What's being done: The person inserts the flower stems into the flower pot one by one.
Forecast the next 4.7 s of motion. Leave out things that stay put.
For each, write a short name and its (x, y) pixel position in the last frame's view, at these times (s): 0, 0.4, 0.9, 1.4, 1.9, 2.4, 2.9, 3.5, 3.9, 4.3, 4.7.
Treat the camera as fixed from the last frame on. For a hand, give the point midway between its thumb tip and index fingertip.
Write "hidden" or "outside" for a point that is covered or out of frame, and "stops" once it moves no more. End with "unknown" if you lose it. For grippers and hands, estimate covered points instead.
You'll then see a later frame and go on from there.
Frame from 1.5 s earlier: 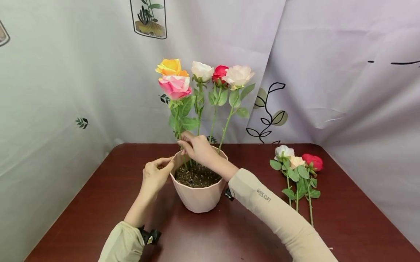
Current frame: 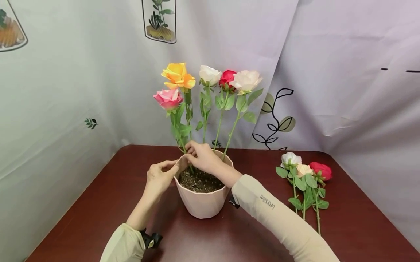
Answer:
white rose: (293, 182) (293, 182) (293, 182) (293, 182) (293, 182) (293, 182) (295, 185) (295, 186) (295, 185) (295, 183) (296, 172)
peach rose: (304, 193) (304, 193) (304, 193) (304, 193) (304, 193) (304, 193) (304, 193) (304, 193) (304, 193) (304, 193) (294, 176)
right hand: (181, 153) (183, 152) (226, 148) (274, 156) (296, 190) (294, 209) (294, 211) (295, 207) (296, 202) (293, 201) (292, 187)

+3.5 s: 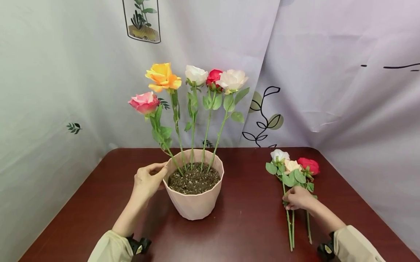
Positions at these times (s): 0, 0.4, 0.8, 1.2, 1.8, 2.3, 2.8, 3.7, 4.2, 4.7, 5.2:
white rose: (283, 182) (281, 178) (280, 174) (279, 163) (274, 156) (276, 152) (280, 167) (283, 156) (287, 127) (283, 94) (265, 74)
peach rose: (293, 185) (293, 185) (293, 185) (278, 174) (275, 168) (275, 165) (279, 178) (283, 188) stops
right hand: (284, 202) (285, 198) (283, 197) (281, 183) (277, 174) (277, 174) (280, 186) (279, 174) (281, 146) (271, 117) (251, 104)

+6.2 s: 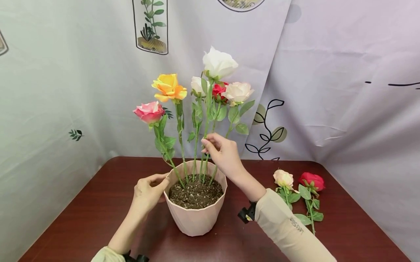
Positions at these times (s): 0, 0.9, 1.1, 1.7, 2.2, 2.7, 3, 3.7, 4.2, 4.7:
white rose: (209, 113) (198, 127) stops
right hand: (199, 142) (190, 154) (189, 154) (191, 155) (191, 156) (191, 156) (191, 156) (215, 152) (275, 169) (299, 207)

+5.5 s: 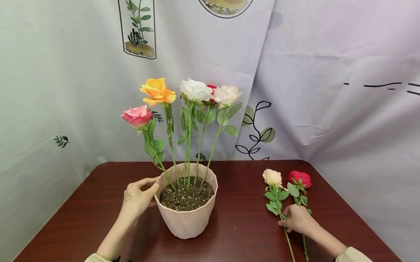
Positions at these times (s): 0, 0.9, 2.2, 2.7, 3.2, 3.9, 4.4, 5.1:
peach rose: (279, 207) (284, 204) (261, 132) (238, 119) (221, 129) (203, 141) (203, 145) (203, 145)
right hand: (281, 224) (290, 222) (249, 153) (223, 143) (209, 148) (197, 161) (198, 172) (199, 163)

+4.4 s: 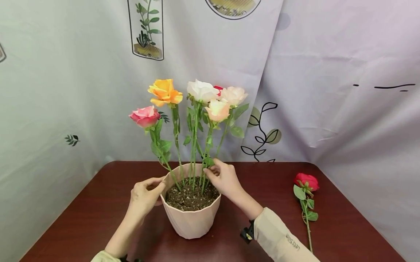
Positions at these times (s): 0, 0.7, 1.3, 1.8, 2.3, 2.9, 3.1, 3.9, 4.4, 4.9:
red rose: (306, 207) (306, 207) (306, 207) (306, 207) (306, 207) (308, 212) (308, 214) (301, 187) (269, 151) (232, 129)
right hand: (203, 173) (205, 164) (237, 160) (298, 179) (305, 209) (307, 225) (309, 228) (300, 200) (265, 166) (224, 143)

